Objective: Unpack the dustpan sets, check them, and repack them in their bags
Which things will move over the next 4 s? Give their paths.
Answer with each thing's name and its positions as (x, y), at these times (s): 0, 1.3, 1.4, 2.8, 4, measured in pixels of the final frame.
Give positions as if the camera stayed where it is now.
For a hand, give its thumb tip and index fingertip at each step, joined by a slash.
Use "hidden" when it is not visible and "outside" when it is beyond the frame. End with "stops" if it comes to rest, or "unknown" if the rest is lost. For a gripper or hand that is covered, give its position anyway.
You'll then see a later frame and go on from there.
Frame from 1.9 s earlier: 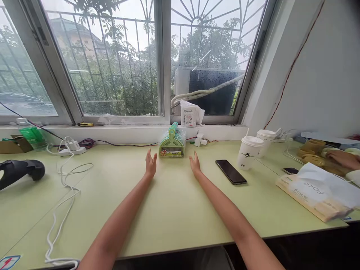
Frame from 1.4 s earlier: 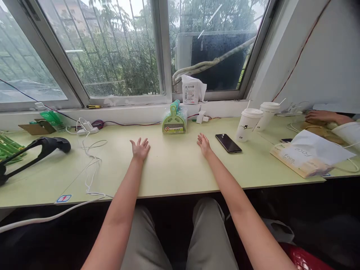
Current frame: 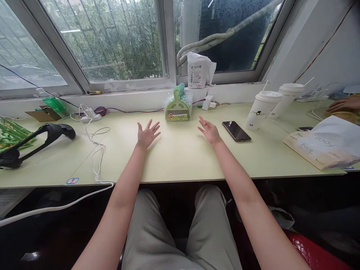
left hand: (138, 121)/(153, 118) (150, 127)/(153, 125) (151, 127)/(153, 125) (148, 122)/(155, 119) (150, 121)/(153, 121)
right hand: (204, 120)/(205, 126) (200, 125)/(205, 129) (198, 125)/(204, 129) (197, 124)/(203, 128) (181, 123)/(183, 121)

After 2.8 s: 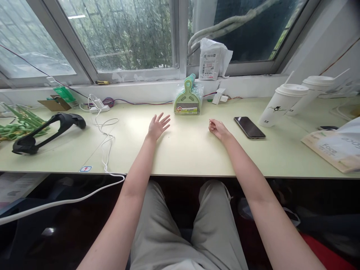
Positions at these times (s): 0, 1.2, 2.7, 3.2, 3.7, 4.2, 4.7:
green dustpan: (187, 101) (181, 104) (193, 121) (194, 119) (187, 131) (193, 134) (183, 130)
green hand brush with grey bristles: (187, 103) (183, 106) (192, 122) (193, 119) (185, 131) (187, 133) (211, 126)
colourful label card: (187, 110) (181, 114) (203, 124) (204, 123) (229, 120) (235, 124) (235, 124)
clear plastic bag: (187, 103) (181, 105) (188, 120) (153, 122) stops
left hand: (157, 114)/(164, 112) (159, 114)/(161, 113) (163, 117)/(163, 122) (162, 113)/(163, 114) (177, 120)/(179, 125) (184, 122)/(187, 125) (175, 122)/(176, 125)
right hand: (207, 118)/(214, 123) (190, 117)/(192, 115) (199, 125)/(204, 121) (201, 122)/(203, 121) (224, 113)/(215, 118) (189, 125)/(190, 128) (207, 113)/(203, 119)

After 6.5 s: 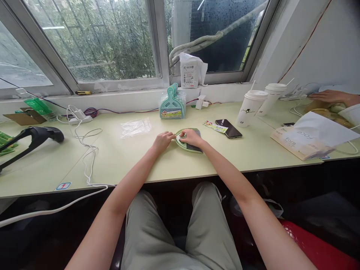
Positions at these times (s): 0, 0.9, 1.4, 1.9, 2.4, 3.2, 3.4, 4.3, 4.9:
green dustpan: (188, 140) (162, 127) (170, 129) (170, 124) (175, 125) (174, 132) (172, 130) (176, 118) (177, 116)
green hand brush with grey bristles: (187, 142) (162, 127) (171, 129) (170, 123) (175, 124) (174, 131) (172, 129) (177, 118) (177, 116)
colourful label card: (215, 126) (191, 131) (182, 123) (176, 126) (181, 127) (180, 131) (178, 130) (182, 122) (182, 121)
clear plastic bag: (136, 127) (136, 127) (136, 127) (136, 127) (136, 127) (152, 125) (150, 124) (170, 115) (172, 116)
left hand: (171, 138)/(177, 138) (157, 128)/(156, 126) (168, 128)/(166, 125) (171, 133)/(166, 122) (151, 126)/(143, 119) (149, 133)/(154, 127) (154, 130)/(159, 124) (173, 126)/(175, 122) (176, 126)/(177, 123)
right hand: (180, 139)/(181, 138) (186, 133)/(186, 128) (180, 127)/(179, 122) (176, 128)/(178, 124) (181, 130)/(182, 128) (181, 134)/(181, 132) (179, 133)/(180, 130) (180, 125)/(183, 124) (180, 125)/(183, 122)

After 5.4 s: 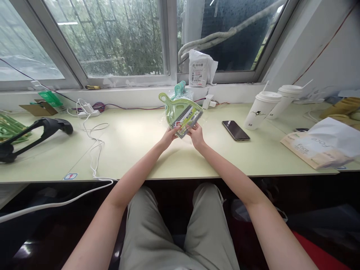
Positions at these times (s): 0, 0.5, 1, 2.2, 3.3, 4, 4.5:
green dustpan: (182, 114) (177, 118) (177, 125) (181, 125) (179, 122) (143, 114) (143, 101)
green hand brush with grey bristles: (182, 115) (177, 119) (177, 124) (181, 124) (179, 122) (142, 114) (143, 101)
colourful label card: (187, 121) (180, 125) (179, 130) (182, 131) (180, 128) (144, 120) (144, 106)
clear plastic bag: (181, 116) (177, 122) (178, 129) (181, 128) (179, 124) (143, 115) (143, 102)
left hand: (180, 125)/(182, 121) (173, 127)/(175, 123) (170, 132)/(173, 129) (177, 129)/(166, 118) (171, 130)/(161, 123) (135, 123)/(133, 121) (138, 107)/(136, 107)
right hand: (185, 124)/(188, 122) (194, 121)/(191, 125) (193, 123)/(192, 124) (193, 128)/(197, 122) (191, 128)/(197, 119) (170, 133)/(169, 125) (171, 131)/(167, 131)

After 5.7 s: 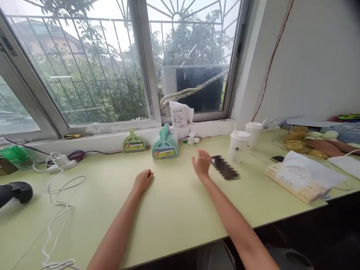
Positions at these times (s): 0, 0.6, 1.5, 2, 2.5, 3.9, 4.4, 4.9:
blue dustpan and brush set: (164, 148) (164, 148) (164, 148) (163, 148) (156, 161) (152, 188) (151, 190) (136, 178)
clear plastic bag: (164, 149) (164, 149) (164, 149) (163, 148) (156, 162) (152, 189) (151, 190) (136, 179)
bagged green dustpan set: hidden hidden hidden hidden (167, 146) (162, 160) (163, 164) (163, 166)
left hand: (152, 173)/(150, 178) (150, 176)/(149, 180) (152, 176)/(151, 180) (152, 176)/(152, 179) (142, 165)/(137, 162) (149, 179)/(152, 177) (148, 179)/(151, 177) (131, 172)/(137, 170)
right hand: (195, 158)/(195, 152) (214, 167)/(223, 158) (190, 160)/(193, 156) (174, 153)/(178, 150) (171, 164)/(171, 161) (167, 158)/(166, 150) (163, 190)/(156, 176) (165, 176)/(162, 180)

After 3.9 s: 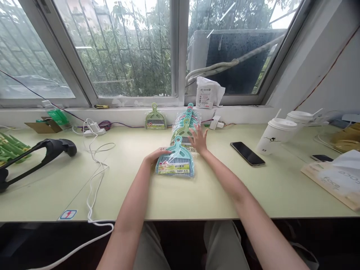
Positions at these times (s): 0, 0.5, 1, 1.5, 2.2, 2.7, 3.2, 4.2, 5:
blue dustpan and brush set: (175, 161) (175, 162) (161, 150) (163, 153) (165, 153) (166, 152) (165, 151) (190, 150) (197, 146)
clear plastic bag: (175, 162) (175, 163) (161, 151) (163, 153) (166, 153) (167, 153) (167, 152) (188, 151) (140, 146)
bagged green dustpan set: (184, 138) (187, 141) (186, 143) (185, 134) (188, 125) (186, 125) (186, 124) (194, 125) (194, 125)
left hand: (173, 153)/(174, 152) (172, 153)/(173, 152) (156, 144)/(160, 143) (159, 145)/(161, 144) (161, 145)/(163, 145) (162, 145)/(164, 145) (161, 144)/(162, 144) (176, 148)/(177, 149) (142, 148)/(128, 143)
right hand: (189, 136)/(189, 128) (184, 165)/(178, 152) (186, 153)/(183, 156) (184, 146)/(183, 144) (187, 131)/(186, 129) (187, 130)/(186, 122) (188, 136)/(183, 130) (195, 150)/(198, 155) (206, 146)/(206, 147)

